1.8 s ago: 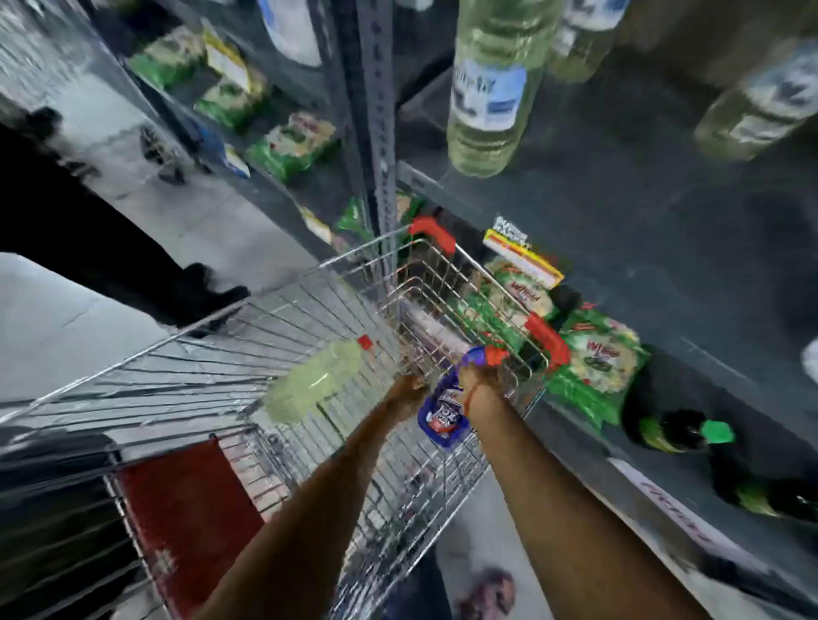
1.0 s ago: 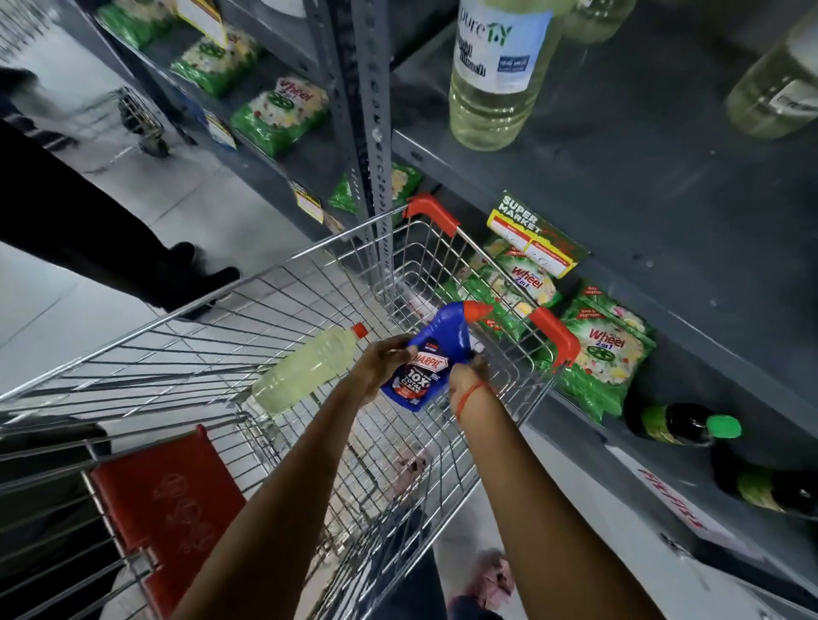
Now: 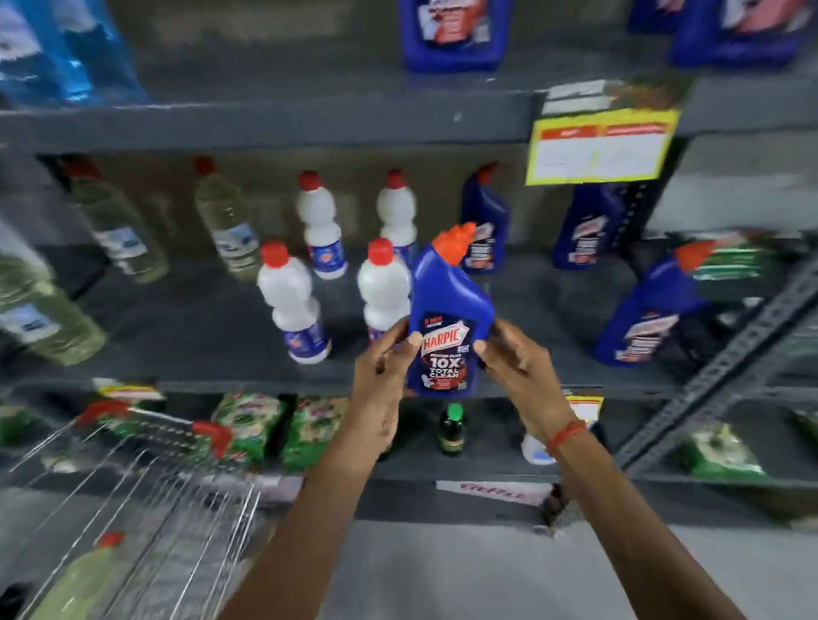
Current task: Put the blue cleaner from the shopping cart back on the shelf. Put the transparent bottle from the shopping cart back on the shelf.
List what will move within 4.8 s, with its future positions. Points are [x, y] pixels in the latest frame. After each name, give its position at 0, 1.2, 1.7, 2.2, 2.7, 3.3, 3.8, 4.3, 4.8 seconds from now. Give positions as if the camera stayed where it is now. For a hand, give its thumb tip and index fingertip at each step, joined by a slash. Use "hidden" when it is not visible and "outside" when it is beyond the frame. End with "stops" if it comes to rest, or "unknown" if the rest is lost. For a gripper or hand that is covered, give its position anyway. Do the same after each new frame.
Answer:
blue Harpic cleaner bottle: [447, 320] [501, 311] stops
transparent bottle with red cap: [77, 584] [77, 584] [77, 584] [77, 584] [56, 602] [56, 611] outside [63, 301] [165, 288]
left hand: [420, 340]/[427, 323] [482, 328]/[476, 311] [357, 349]/[337, 310] outside outside outside outside [66, 377]/[63, 335] [164, 346]/[151, 314]
right hand: [477, 347]/[475, 317] [525, 334]/[524, 310] [385, 346]/[399, 304] outside/[22, 452] [47, 581]/[89, 565] [18, 616]/[79, 580] outside [29, 340]/[57, 316] [147, 330]/[178, 299]

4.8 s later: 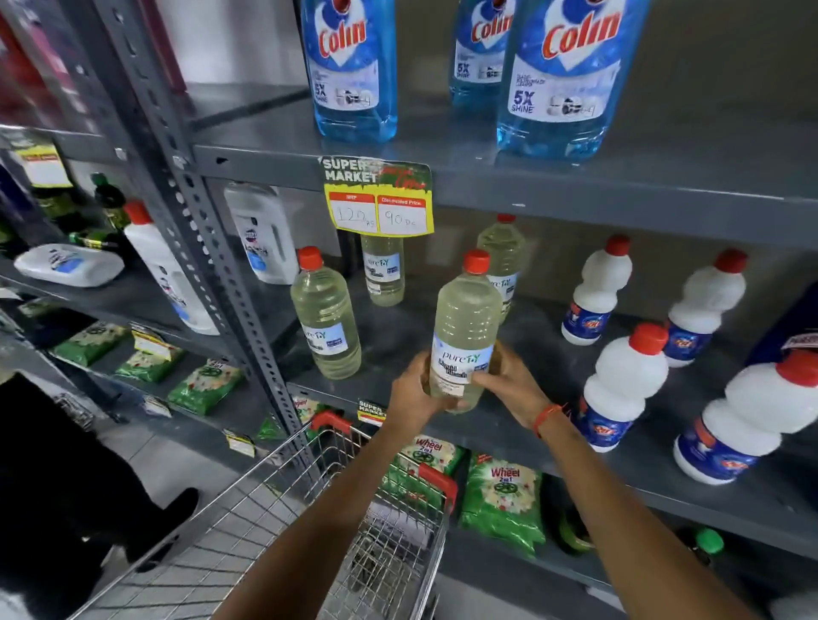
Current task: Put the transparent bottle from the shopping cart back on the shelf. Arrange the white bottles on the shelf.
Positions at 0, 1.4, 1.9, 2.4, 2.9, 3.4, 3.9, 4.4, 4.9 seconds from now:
transparent bottle with red cap: [464, 335] [472, 343] [472, 347] [476, 347] [480, 349] [477, 347] [467, 351] stops
white bottle with red cap and blue label: [620, 387] [620, 387] [620, 387] [620, 387] [620, 387] [620, 387] [620, 387] [597, 380] [591, 379]
white bottle with red cap and blue label: [744, 419] [744, 419] [744, 419] [744, 419] [744, 419] [744, 419] [744, 419] [719, 410] [716, 413]
left hand: [474, 402]/[438, 357] [366, 378]/[317, 344] [353, 367]/[321, 345] [353, 368]/[326, 351] [353, 368]/[324, 349] [371, 364]/[315, 340] [625, 439]/[556, 380] [633, 446]/[582, 410] [627, 443]/[577, 407]
right hand: [463, 382]/[470, 347] [442, 369]/[509, 338] [434, 401]/[482, 371] [438, 399]/[486, 370] [440, 400]/[491, 371] [432, 400]/[502, 369] [640, 445]/[697, 423] [680, 467]/[726, 447] [683, 468]/[729, 447]

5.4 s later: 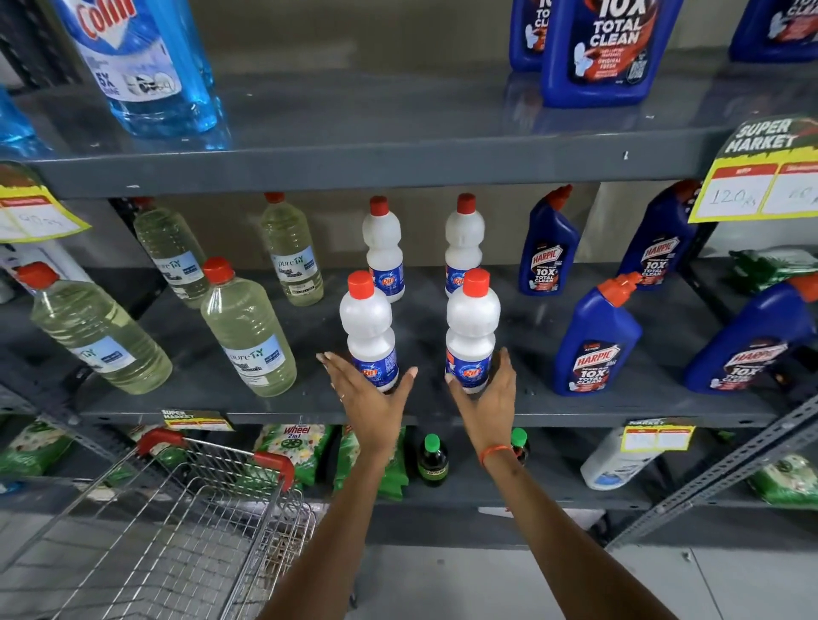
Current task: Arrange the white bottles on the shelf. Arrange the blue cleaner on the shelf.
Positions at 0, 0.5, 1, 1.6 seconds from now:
blue Harpic cleaner bottle: [597, 340] [597, 340] [585, 340] [580, 337]
left hand: [415, 369]/[333, 353] [640, 390]/[548, 344] [631, 380]/[538, 362] [627, 381]/[534, 361]
right hand: [450, 377]/[498, 349] [669, 378]/[701, 358] [689, 383]/[777, 367] [683, 382]/[776, 370]

